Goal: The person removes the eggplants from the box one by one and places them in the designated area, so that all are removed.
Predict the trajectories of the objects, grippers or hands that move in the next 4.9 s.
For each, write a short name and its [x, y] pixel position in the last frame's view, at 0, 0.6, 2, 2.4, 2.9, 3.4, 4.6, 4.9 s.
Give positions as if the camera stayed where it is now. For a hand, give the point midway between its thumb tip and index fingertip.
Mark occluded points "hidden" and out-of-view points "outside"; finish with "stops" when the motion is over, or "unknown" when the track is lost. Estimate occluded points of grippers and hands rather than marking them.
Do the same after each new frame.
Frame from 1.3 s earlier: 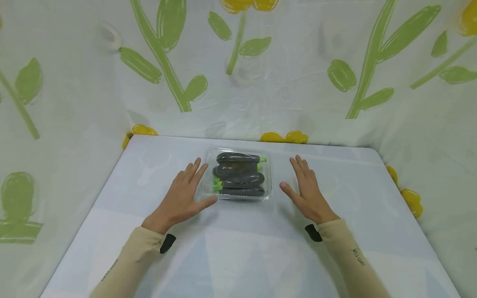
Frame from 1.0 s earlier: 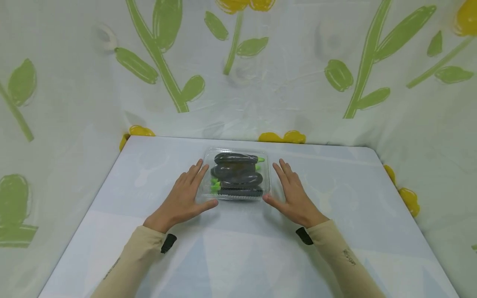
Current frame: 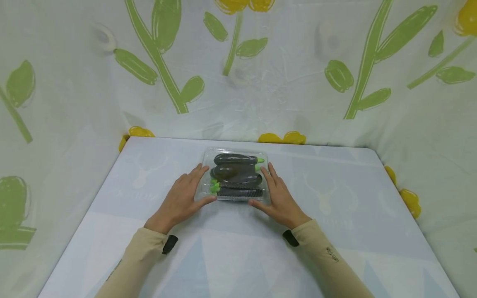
clear plastic clamshell box: [236, 175] [236, 173] [235, 170] [235, 167] [235, 161] [236, 153] stops
left hand: [210, 183] [210, 181] [208, 176] [204, 165] [200, 148] [202, 133] [206, 122] [206, 124]
right hand: [255, 185] [256, 184] [259, 184] [266, 169] [271, 152] [271, 136] [265, 127] [264, 129]

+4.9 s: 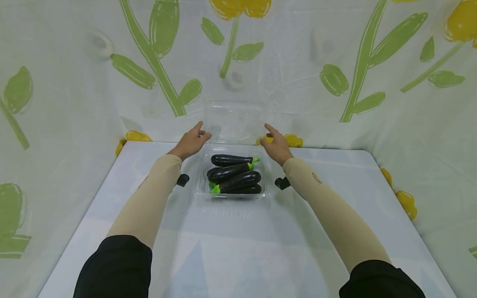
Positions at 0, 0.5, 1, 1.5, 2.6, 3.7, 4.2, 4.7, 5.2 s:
left hand: [204, 127] [201, 126] [195, 126] [195, 130] [199, 159] unknown
right hand: [261, 131] [268, 130] [279, 132] [284, 134] [271, 148] [256, 162] [242, 173] [234, 181] [235, 184]

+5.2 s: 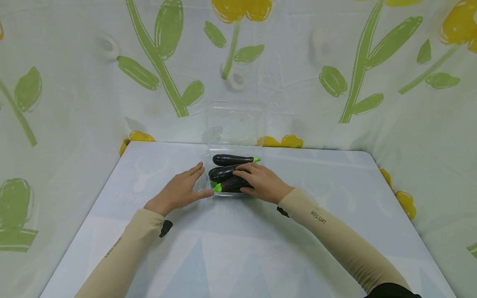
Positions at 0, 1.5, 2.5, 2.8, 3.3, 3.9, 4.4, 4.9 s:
dark purple eggplant with green stem: [238, 180] [241, 178] [250, 168] [256, 166] [270, 165] [287, 161] [296, 161] [299, 163]
right hand: [236, 182] [242, 179] [252, 169] [258, 167] [271, 166] [288, 163] [298, 163] [301, 164]

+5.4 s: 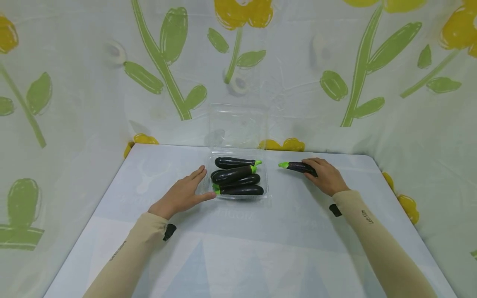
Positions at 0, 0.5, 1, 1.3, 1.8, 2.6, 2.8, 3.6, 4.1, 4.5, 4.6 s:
right hand: [304, 168] [302, 171] [302, 171] [302, 171] [300, 169] [282, 158] [275, 154] [241, 161] [231, 169] [229, 172] [228, 173]

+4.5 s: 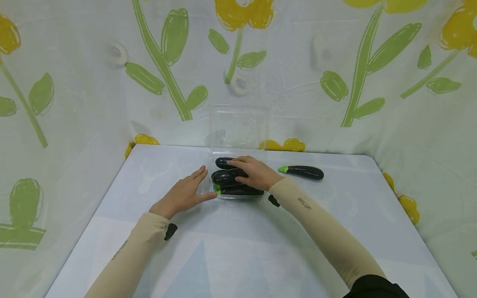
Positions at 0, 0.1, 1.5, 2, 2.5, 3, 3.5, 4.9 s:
dark purple eggplant with green stem: [233, 175] [233, 175] [233, 174] [236, 166] [244, 163] [258, 162] [273, 162] [302, 169]
right hand: [229, 172] [229, 173] [229, 172] [232, 165] [242, 163] [256, 164] [272, 163] [299, 169]

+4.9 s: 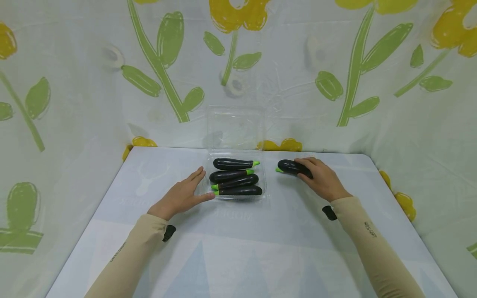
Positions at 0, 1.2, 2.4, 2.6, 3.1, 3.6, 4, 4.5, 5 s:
dark purple eggplant with green stem: [298, 169] [294, 176] stops
right hand: [296, 169] [290, 177] [292, 179] [292, 179] [291, 177] [285, 173] [273, 171] [252, 177] [241, 188]

